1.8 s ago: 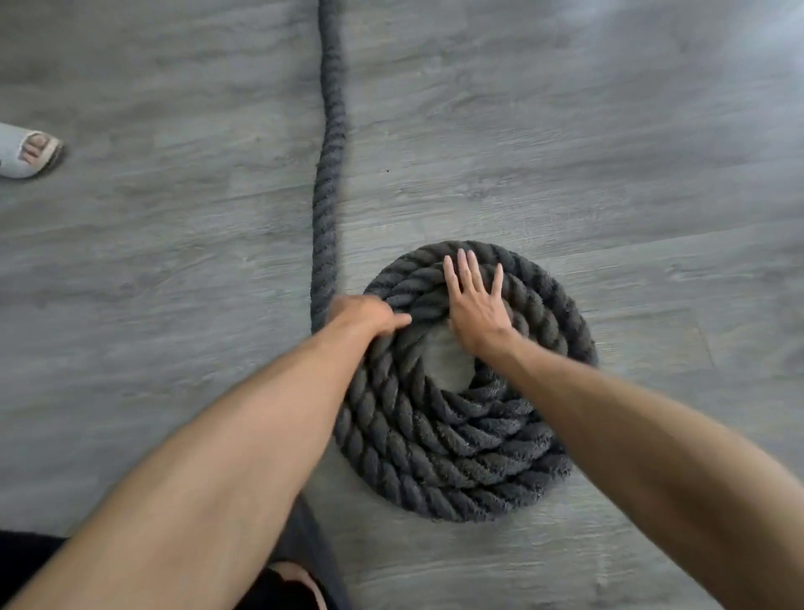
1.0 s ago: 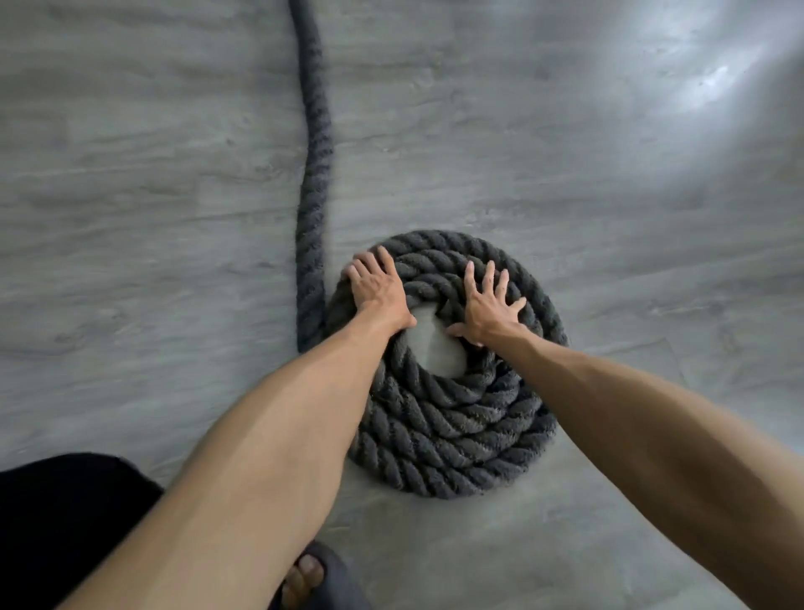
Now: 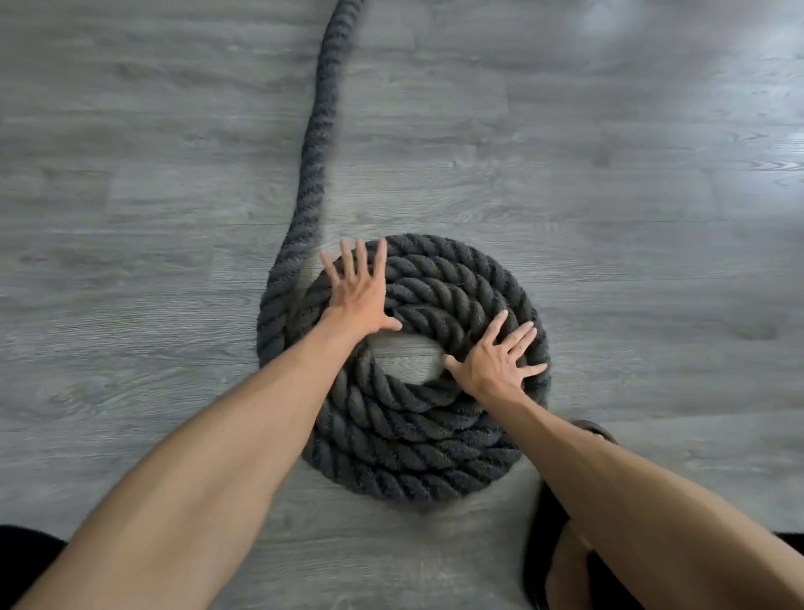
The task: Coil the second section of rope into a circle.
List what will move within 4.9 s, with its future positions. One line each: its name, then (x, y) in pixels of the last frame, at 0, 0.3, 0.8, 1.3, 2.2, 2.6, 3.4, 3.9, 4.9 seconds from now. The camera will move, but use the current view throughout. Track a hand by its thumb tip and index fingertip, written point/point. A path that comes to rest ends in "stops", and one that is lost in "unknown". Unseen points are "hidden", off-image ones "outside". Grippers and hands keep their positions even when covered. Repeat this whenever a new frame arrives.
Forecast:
thick dark gray battle rope: (411, 365) (419, 334) (442, 247) (442, 222) (396, 156) (395, 110) (401, 86) (424, 36) outside
left hand: (401, 328)/(371, 244) (391, 299)/(346, 226) (409, 232)/(333, 208) (404, 164)/(370, 154) (366, 105)/(331, 67) (352, 78)/(304, 55) (389, 37)/outside outside outside
right hand: (442, 357)/(507, 312) (451, 317)/(497, 266) (454, 219)/(455, 154) (447, 187)/(447, 129) (418, 127)/(420, 72) (409, 79)/(385, 30) (425, 80)/(459, 38) (438, 25)/outside outside

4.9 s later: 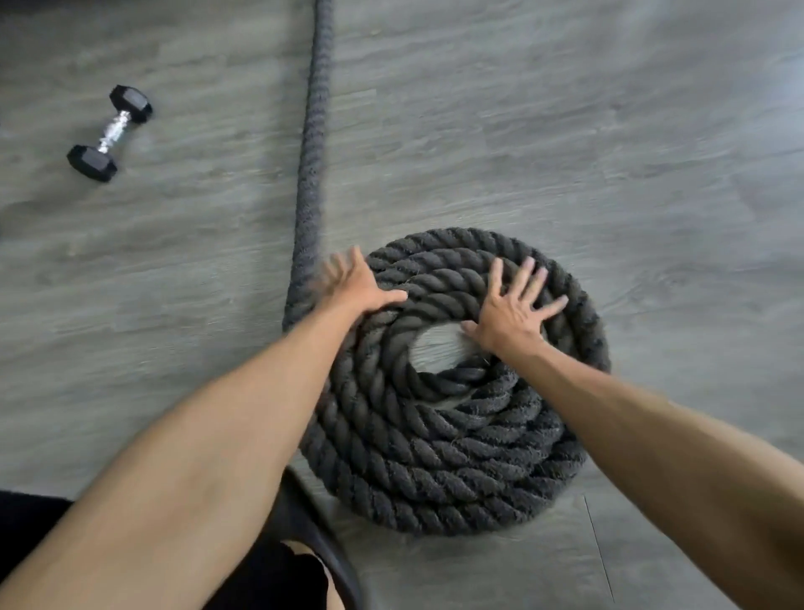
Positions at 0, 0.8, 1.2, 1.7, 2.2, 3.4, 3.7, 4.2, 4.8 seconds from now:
thick dark gray battle rope: (450, 375) (400, 302) (403, 247) (406, 216) (418, 174) (421, 102) (406, 69) (411, 31) (422, 23)
left hand: (408, 296)/(347, 246) (373, 262)/(325, 208) (366, 225)/(300, 199) (391, 171)/(342, 122) (389, 139)/(324, 109) (394, 66)/(357, 23) (381, 43)/(332, 21) (377, 12)/(320, 4) outside
right hand: (462, 327)/(499, 263) (429, 260)/(448, 202) (411, 204)/(406, 150) (412, 195)/(461, 149) (415, 143)/(435, 97) (431, 93)/(449, 45) (428, 59)/(425, 13) (424, 18)/outside (439, 18)/outside

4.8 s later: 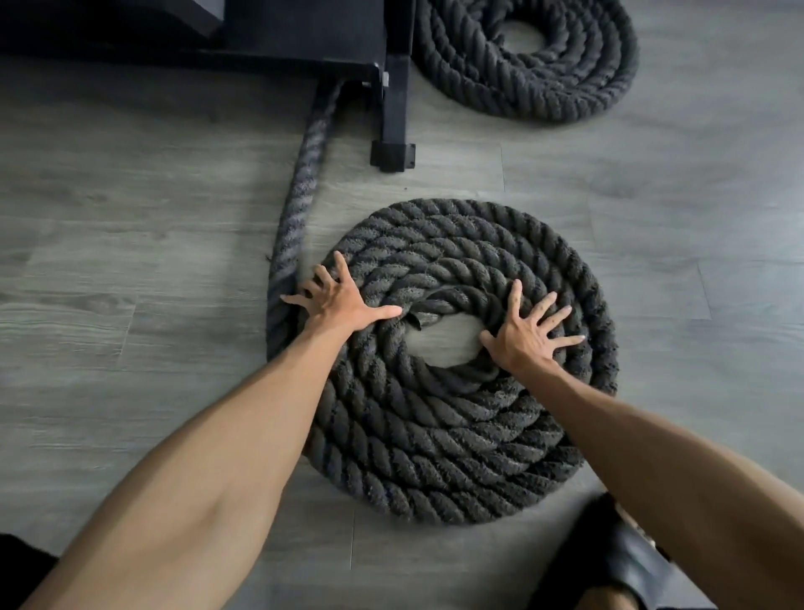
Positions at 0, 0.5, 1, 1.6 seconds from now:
thick dark gray battle rope: (452, 355) (529, 281) (560, 238) (551, 243)
left hand: (406, 310)/(336, 253) (490, 253)/(401, 231) (502, 241)/(439, 235) (545, 204)/(496, 152)
right hand: (477, 335)/(519, 284) (545, 256)/(557, 199) (567, 219)/(564, 162) (576, 233)/(624, 198)

